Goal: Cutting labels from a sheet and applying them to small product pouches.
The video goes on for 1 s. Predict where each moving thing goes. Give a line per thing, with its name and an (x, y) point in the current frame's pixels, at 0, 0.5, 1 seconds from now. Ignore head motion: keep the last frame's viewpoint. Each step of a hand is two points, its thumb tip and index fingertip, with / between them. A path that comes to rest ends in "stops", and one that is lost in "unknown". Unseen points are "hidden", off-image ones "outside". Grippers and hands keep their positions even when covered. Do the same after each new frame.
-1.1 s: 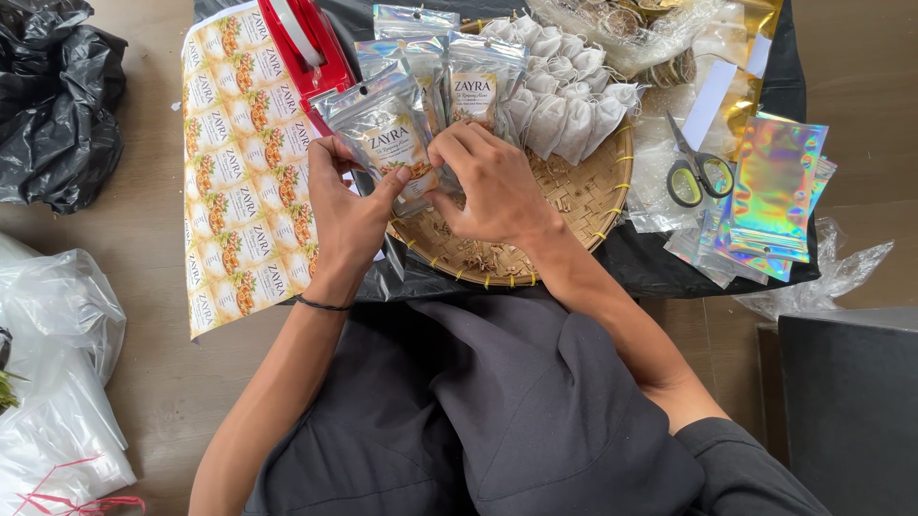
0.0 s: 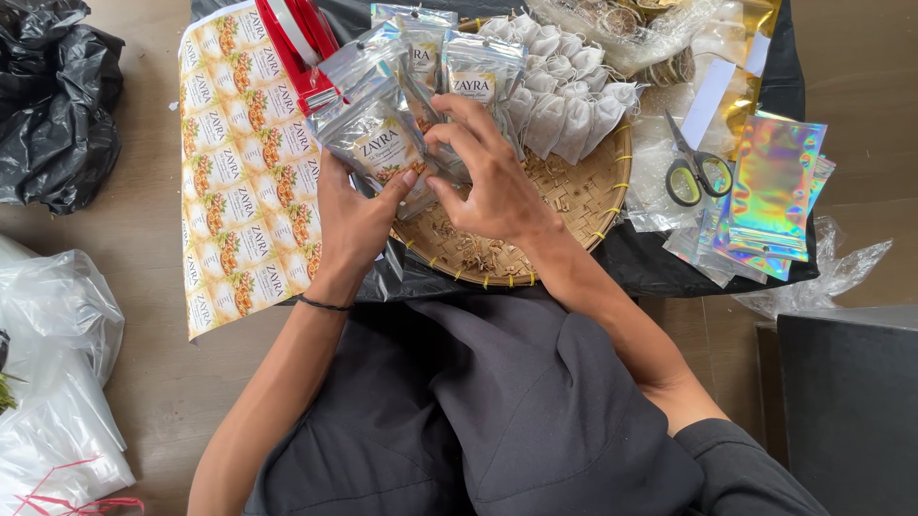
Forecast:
left hand: (411, 172)/(365, 137) (412, 165)/(357, 143) (391, 165)/(341, 152)

